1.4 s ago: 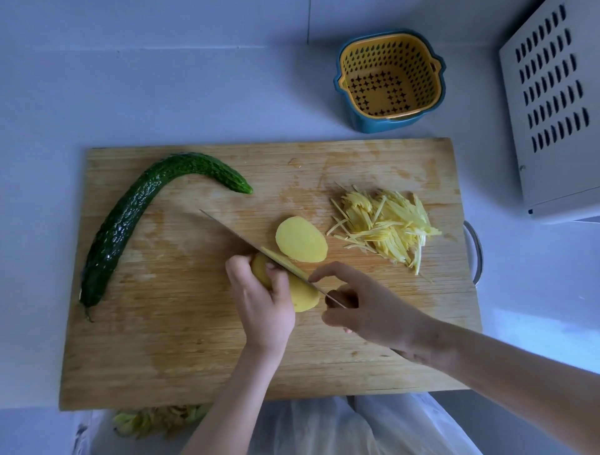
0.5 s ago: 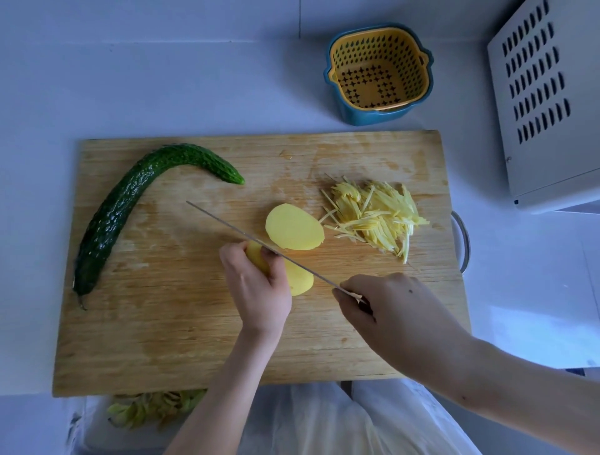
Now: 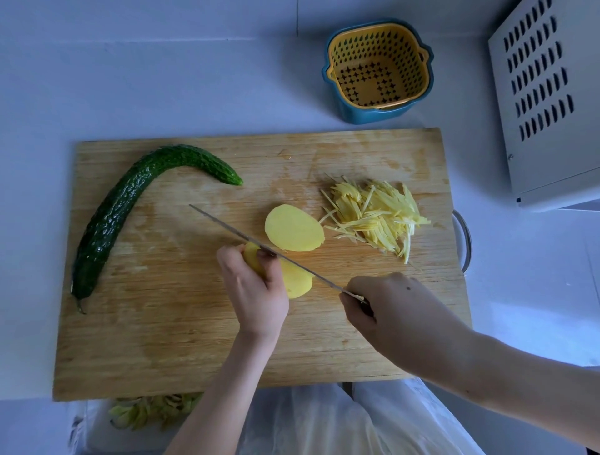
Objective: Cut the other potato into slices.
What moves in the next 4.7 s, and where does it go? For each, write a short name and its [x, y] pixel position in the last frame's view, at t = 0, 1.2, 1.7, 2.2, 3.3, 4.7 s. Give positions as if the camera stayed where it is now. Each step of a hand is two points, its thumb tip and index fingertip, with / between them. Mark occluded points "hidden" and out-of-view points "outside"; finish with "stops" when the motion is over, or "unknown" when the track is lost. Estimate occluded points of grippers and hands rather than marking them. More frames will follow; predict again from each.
steel kitchen knife: [300, 267] [275, 259] [285, 249] [296, 266] [282, 261] [296, 271]
right hand: [336, 287]/[358, 313] [307, 300]/[273, 254] [297, 262]/[307, 281] [332, 293]/[367, 316] [311, 277]/[321, 289] [342, 296]/[360, 320]

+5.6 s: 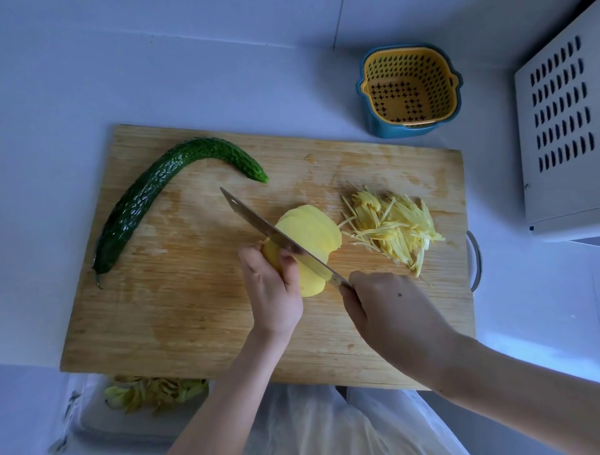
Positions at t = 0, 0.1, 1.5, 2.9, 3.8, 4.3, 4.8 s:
steel kitchen knife: [310, 261] [308, 259] [302, 255] [322, 278] [292, 263] [302, 267] [305, 269]
right hand: [336, 278]/[355, 302] [331, 276]/[347, 300] [323, 278]/[336, 302] [356, 304]/[377, 333] [318, 283]/[324, 292] [315, 300]/[302, 272] [314, 298]/[302, 249]

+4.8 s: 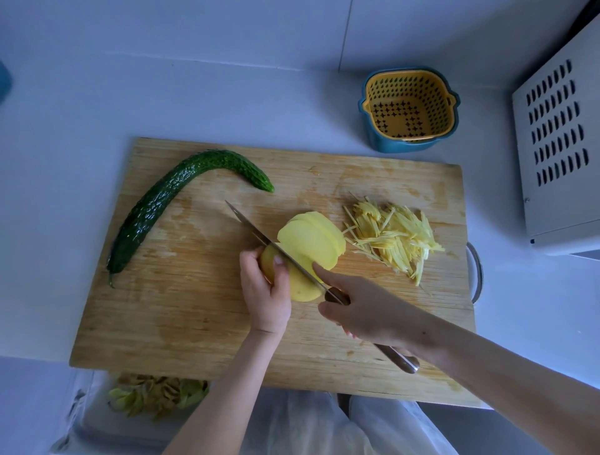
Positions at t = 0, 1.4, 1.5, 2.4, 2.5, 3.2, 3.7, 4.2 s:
steel kitchen knife: [305, 272] [314, 277] [312, 278] [305, 276] [302, 274] [291, 267] [296, 274] [299, 270]
right hand: [313, 300]/[303, 253] [353, 325]/[369, 328] [351, 327]/[365, 330] [332, 299]/[345, 315] [328, 296]/[338, 310] [311, 290]/[319, 298] [301, 310]/[299, 252] [315, 285]/[328, 305]

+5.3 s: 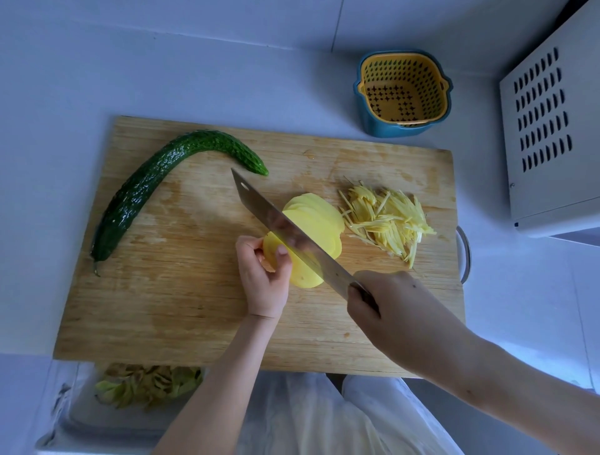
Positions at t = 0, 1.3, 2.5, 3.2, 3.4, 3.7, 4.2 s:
steel kitchen knife: [317, 258] [297, 255] [306, 266] [308, 279] [308, 279] [308, 279] [306, 252]
thin potato slice: hidden hidden [296, 249] [292, 256] [296, 253] [305, 234] [307, 234]
right hand: [345, 284]/[363, 314] [317, 277]/[324, 286] [312, 297]/[301, 258] [298, 259]/[311, 267] [311, 257]/[317, 251] [322, 232]/[338, 227] [324, 275]/[332, 291]

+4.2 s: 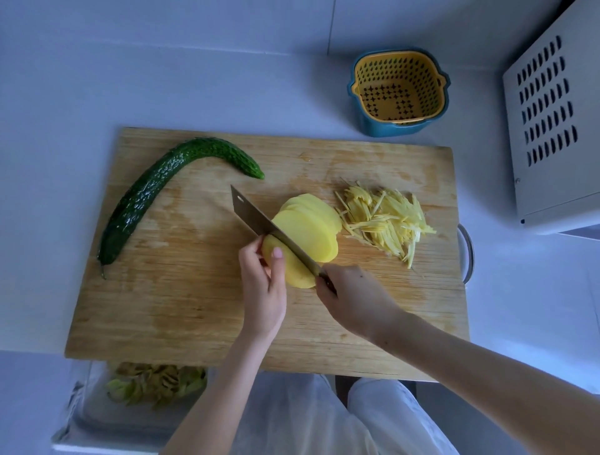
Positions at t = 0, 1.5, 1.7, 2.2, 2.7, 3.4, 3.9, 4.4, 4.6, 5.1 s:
steel kitchen knife: [300, 253] [302, 271] [299, 269] [300, 270] [283, 262] [296, 260] [295, 249] [299, 262] stops
left hand: [278, 246]/[268, 238] [272, 251]/[264, 252] [270, 251]/[263, 252] [270, 254]/[263, 254] [266, 256]/[261, 256] [279, 248]/[265, 254] [275, 248]/[264, 249] stops
right hand: [318, 275]/[326, 292] [333, 299]/[346, 318] [326, 294]/[345, 319] [327, 292]/[343, 314] [311, 286]/[317, 297] [300, 285]/[297, 246] [315, 263]/[319, 278] [328, 293]/[344, 316] [328, 295]/[343, 319] [332, 294]/[348, 317]

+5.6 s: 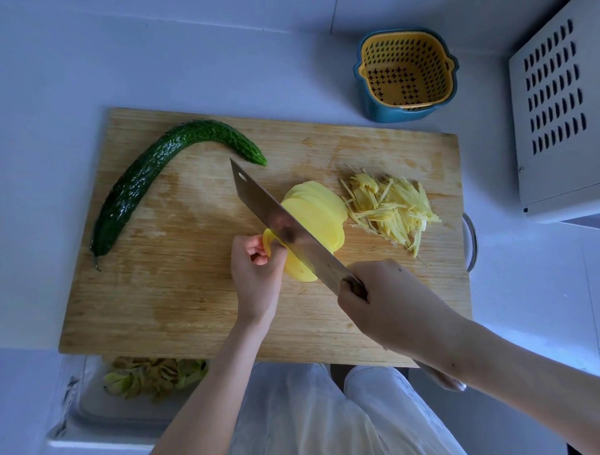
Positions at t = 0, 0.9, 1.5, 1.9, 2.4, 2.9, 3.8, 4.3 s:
steel kitchen knife: [312, 252] [298, 255] [313, 254] [315, 261] [312, 262] [295, 253] [306, 238] [304, 255]
right hand: [343, 281]/[358, 304] [324, 285]/[332, 301] [342, 287]/[362, 312] [344, 293]/[360, 317] [341, 292]/[360, 314] [316, 278]/[326, 295] [336, 274]/[349, 293] [337, 291]/[348, 312]

